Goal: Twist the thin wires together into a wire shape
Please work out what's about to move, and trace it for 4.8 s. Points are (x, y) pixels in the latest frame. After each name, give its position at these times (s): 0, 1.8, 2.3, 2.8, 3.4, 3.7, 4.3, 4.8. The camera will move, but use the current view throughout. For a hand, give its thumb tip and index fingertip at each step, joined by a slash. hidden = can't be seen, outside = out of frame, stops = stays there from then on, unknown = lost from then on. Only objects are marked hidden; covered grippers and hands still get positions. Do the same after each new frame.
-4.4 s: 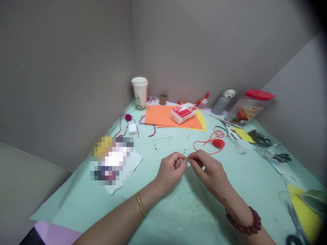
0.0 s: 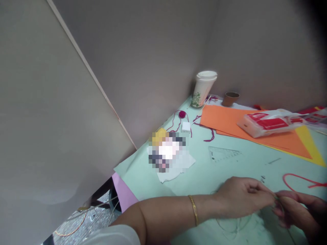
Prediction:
thin green wire bunch: (276, 199) (283, 199) (322, 195) outside (314, 215) (301, 208) (297, 204) (294, 205)
left hand: (273, 201)/(277, 199) (278, 198)/(276, 198) (257, 158)/(250, 168) (308, 219)/(292, 220) (313, 207)/(308, 207) (297, 199)/(298, 203) (309, 201)/(293, 202) (306, 201)/(291, 203)

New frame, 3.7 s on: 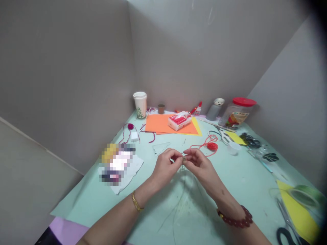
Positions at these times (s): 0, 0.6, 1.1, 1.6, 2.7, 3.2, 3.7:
left hand: (181, 158)/(183, 160) (183, 157)/(182, 161) (183, 157)/(182, 162) (187, 161)/(183, 161) (184, 162)/(181, 162) stops
right hand: (182, 160)/(185, 154) (185, 160)/(185, 165) (184, 162)/(185, 166) (186, 161)/(187, 165) (185, 161)/(187, 166) (185, 160)/(187, 166) (185, 158)/(186, 163)

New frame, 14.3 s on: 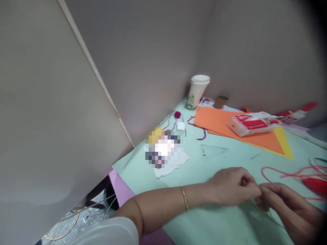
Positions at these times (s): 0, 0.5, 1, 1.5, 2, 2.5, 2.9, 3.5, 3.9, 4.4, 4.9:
thin green wire bunch: (259, 194) (262, 189) (254, 184) (254, 185) (254, 186) (252, 185) (251, 185) (247, 182) (252, 185) (256, 188) (252, 185)
left hand: (257, 190)/(253, 190) (262, 182)/(259, 183) (255, 177)/(252, 178) (257, 179)/(253, 179) (258, 178)/(252, 179) (256, 175)/(249, 177) (254, 177)/(251, 178) (248, 178)/(244, 179) (254, 182)/(247, 182) (255, 184)/(248, 184) (248, 182)/(246, 184)
right hand: (258, 186)/(260, 198) (263, 181)/(259, 188) (260, 183)/(258, 189) (262, 184)/(261, 192) (262, 183)/(258, 189) (258, 185)/(260, 192) (255, 186)/(261, 196) (254, 185)/(252, 193) (258, 181)/(254, 190) (263, 182)/(263, 194) (257, 181)/(258, 191)

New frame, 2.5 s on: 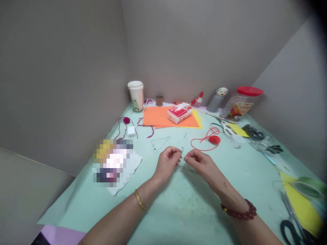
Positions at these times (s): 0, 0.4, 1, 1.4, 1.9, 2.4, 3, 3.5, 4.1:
left hand: (182, 152)/(181, 154) (182, 153)/(181, 155) (180, 156)/(179, 157) (183, 156)/(181, 158) (184, 158)/(182, 160) (181, 158)/(181, 160) (184, 160)/(185, 163) (183, 163)/(184, 163) (187, 162)/(184, 163)
right hand: (185, 158)/(188, 162) (184, 159)/(189, 164) (183, 159)/(186, 164) (183, 155)/(186, 162) (185, 155)/(190, 162) (182, 156)/(187, 161) (185, 162)/(193, 167) stops

